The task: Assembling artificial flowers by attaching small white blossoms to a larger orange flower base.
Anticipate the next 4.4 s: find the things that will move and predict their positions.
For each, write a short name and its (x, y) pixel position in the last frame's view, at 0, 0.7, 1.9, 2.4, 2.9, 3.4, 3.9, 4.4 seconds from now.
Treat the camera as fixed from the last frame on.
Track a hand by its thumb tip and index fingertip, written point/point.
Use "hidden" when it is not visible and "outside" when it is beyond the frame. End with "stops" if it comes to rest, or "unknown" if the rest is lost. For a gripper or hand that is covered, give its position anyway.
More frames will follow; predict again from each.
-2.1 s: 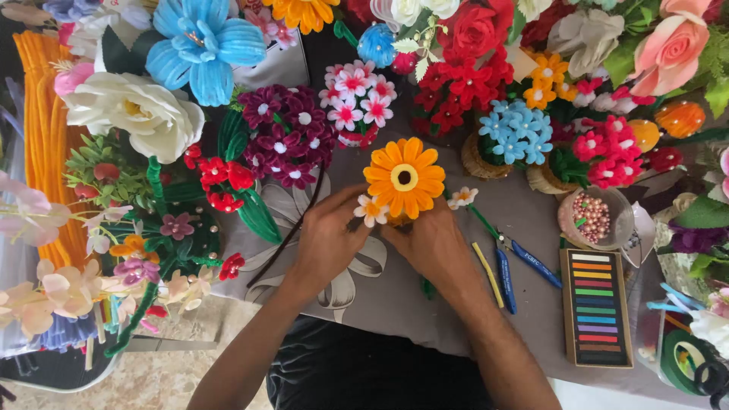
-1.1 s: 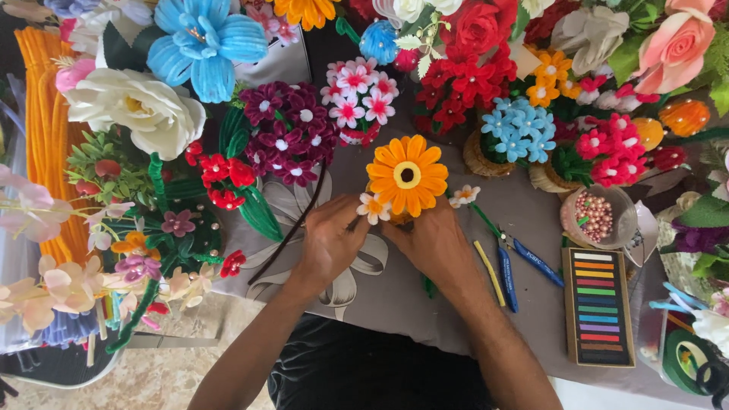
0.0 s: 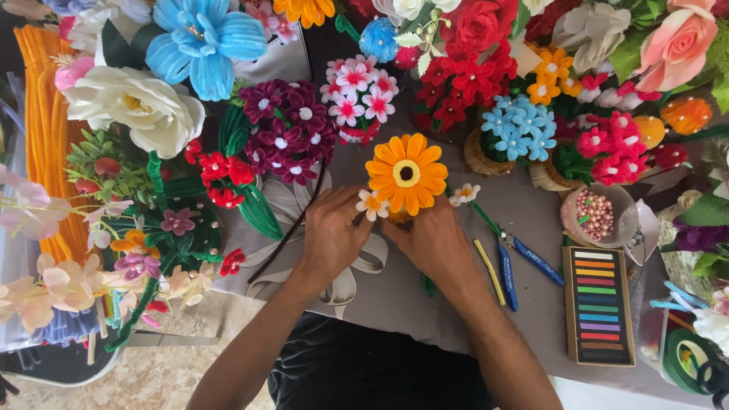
small white blossom with orange center: (372, 204) (371, 204) (373, 201) (373, 199) (373, 202) (372, 194) stops

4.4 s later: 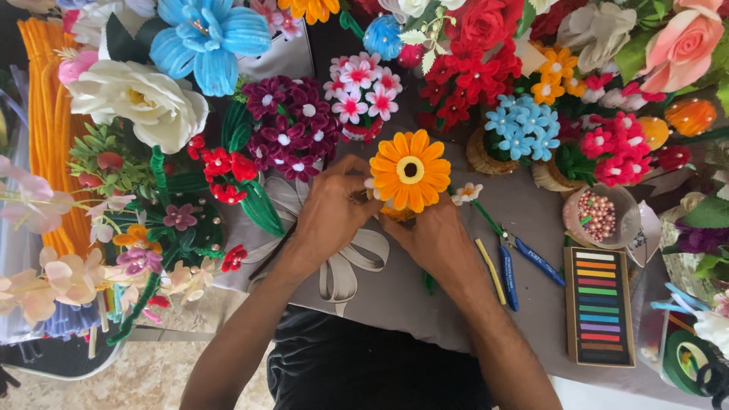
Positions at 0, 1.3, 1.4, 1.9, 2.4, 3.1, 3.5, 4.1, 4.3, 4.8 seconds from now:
left hand: (386, 193)/(384, 193) (390, 191)/(385, 195) (395, 195)/(386, 194) (389, 202)/(388, 195) (388, 198)/(386, 195) (380, 199)/(381, 198) (382, 199)/(378, 200) (386, 202)/(380, 188) (383, 196)/(381, 177) (387, 223)/(371, 176)
right hand: (384, 217)/(403, 187) (382, 217)/(403, 190) (382, 216)/(403, 188) (386, 217)/(405, 187) (383, 217)/(403, 188) (385, 217)/(403, 187) (383, 216)/(403, 187) (383, 213)/(403, 182) (385, 217)/(405, 182) (446, 228)/(463, 194)

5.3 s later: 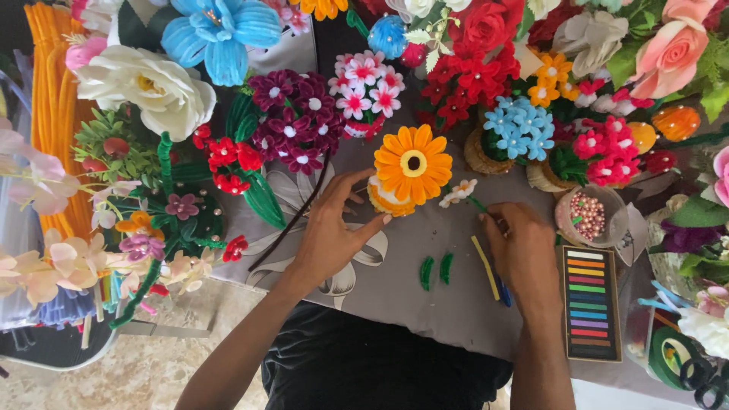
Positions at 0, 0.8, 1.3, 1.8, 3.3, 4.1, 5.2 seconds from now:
large orange flower in a small pot: (408, 173) (408, 173) (408, 173) (412, 172) (409, 164) (409, 154) (419, 159)
small white blossom with orange center: (377, 183) (377, 183) (377, 183) (380, 185) (380, 182) (380, 170) (391, 176)
small white blossom with orange center: (464, 189) (410, 232) (404, 220) (400, 211) (405, 205) (414, 207) (413, 200)
left hand: (389, 218)/(372, 171) (408, 249)/(411, 243) (395, 233)/(398, 231) (381, 230)/(366, 184) (394, 217)/(401, 173) (398, 217)/(404, 173) (401, 217)/(407, 169)
right hand: (483, 213)/(487, 212) (409, 258)/(405, 256) (408, 240)/(399, 234) (402, 225)/(394, 220) (406, 225)/(402, 226) (419, 225)/(421, 226) (412, 219)/(414, 220)

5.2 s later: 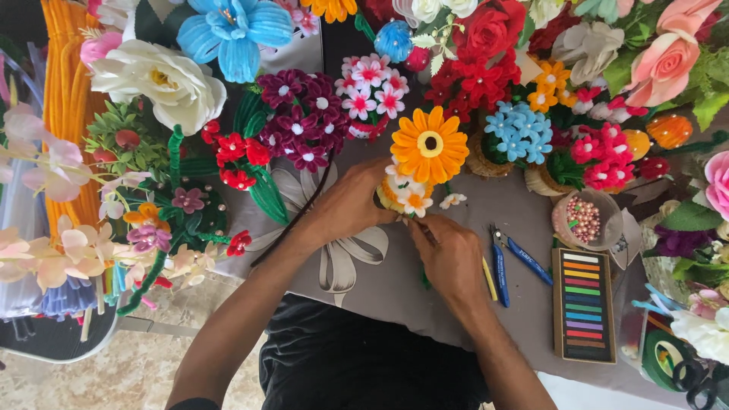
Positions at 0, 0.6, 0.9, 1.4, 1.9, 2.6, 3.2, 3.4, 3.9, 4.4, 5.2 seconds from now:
small white blossom with orange center: (415, 199) (415, 199) (415, 200) (412, 205) (482, 208) (477, 200) (406, 236) (396, 234) (400, 225) (407, 230) (426, 217)
left hand: (403, 215)/(409, 168) (399, 212)/(409, 169) (398, 214)/(407, 169) (400, 212)/(406, 172) (402, 210)/(402, 177) (382, 241)/(382, 232) (423, 267)/(426, 269) (420, 262)/(423, 263) (430, 251)/(429, 248) (445, 250)/(446, 249) (470, 223)/(473, 228)
right hand: (413, 218)/(415, 219) (412, 218)/(412, 218) (411, 219)/(410, 220) (412, 224)/(413, 224) (441, 238)/(442, 238) (465, 256)/(463, 250) (425, 292)/(419, 290) (430, 285)/(424, 281) unknown

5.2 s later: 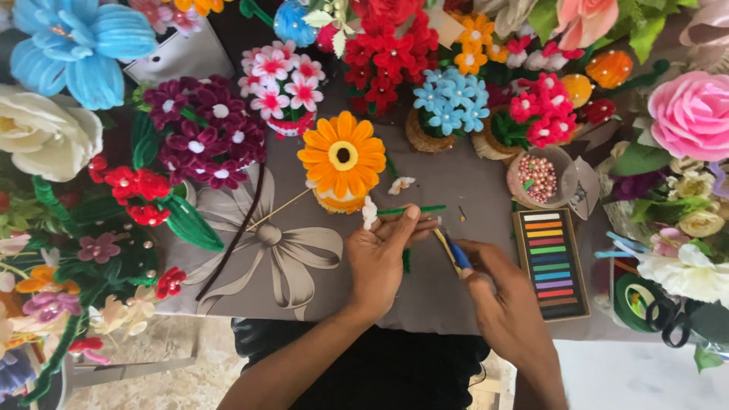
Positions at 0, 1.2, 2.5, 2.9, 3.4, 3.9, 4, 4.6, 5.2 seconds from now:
large orange flower in a small pot: (342, 164) (342, 164) (342, 164) (342, 164) (342, 164) (342, 164) (342, 164) (347, 166) (366, 132)
small white blossom with orange center: (294, 190) (294, 190) (294, 190) (294, 190) (294, 190) (300, 189) (301, 188) (307, 187) (323, 163)
small white blossom with orange center: (370, 213) (400, 222) (395, 255) (375, 233) (379, 225) (377, 221) (382, 209) (378, 200) (399, 189)
blue-handled wire cutters: (456, 251) (476, 251) (469, 233) (451, 240) stops
left hand: (415, 211)/(422, 214) (444, 223)/(446, 226) (389, 261)/(390, 252) (366, 247)/(372, 235) (357, 239)/(370, 235) (351, 235)/(359, 230) (342, 230)/(330, 218) (361, 216)/(335, 164) (379, 202)/(350, 143)
right hand: (471, 271)/(454, 244) (475, 262)/(474, 274) (459, 238)/(480, 216) (391, 264)/(389, 239) (369, 241)/(375, 239) (364, 232)/(361, 228) (373, 222)/(368, 217) (367, 202)/(365, 194) (383, 189)/(382, 176)

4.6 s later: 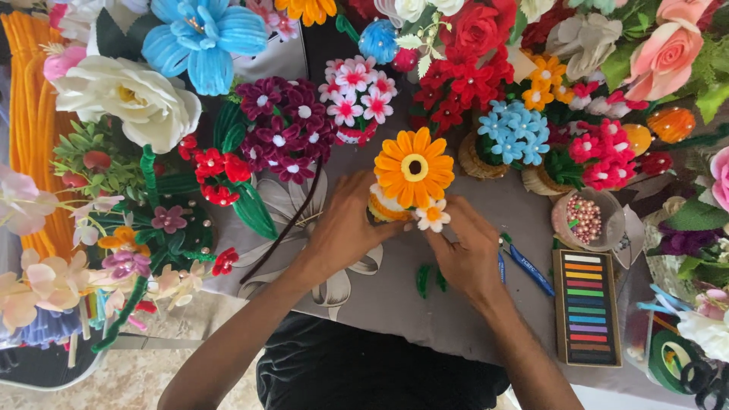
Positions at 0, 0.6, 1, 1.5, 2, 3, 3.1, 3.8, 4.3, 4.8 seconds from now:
large orange flower in a small pot: (409, 177) (437, 148) (448, 151) (448, 158) (455, 157) (454, 162) (457, 163) (454, 165) stops
small white blossom with orange center: (378, 190) (402, 170) (411, 168) (414, 173) (422, 171) (423, 176) stops
small white blossom with orange center: (432, 214) (458, 207) (466, 196) (451, 201) (454, 198) (454, 203) stops
left hand: (410, 226)/(392, 174) (435, 215)/(413, 156) (452, 216)/(441, 149) (440, 219)/(428, 162) (438, 225)/(436, 166) stops
right hand: (421, 214)/(421, 206) (441, 203)/(443, 192) (450, 193)/(454, 185) (446, 200)/(449, 186) (453, 203)/(455, 186) (449, 203)/(451, 192) stops

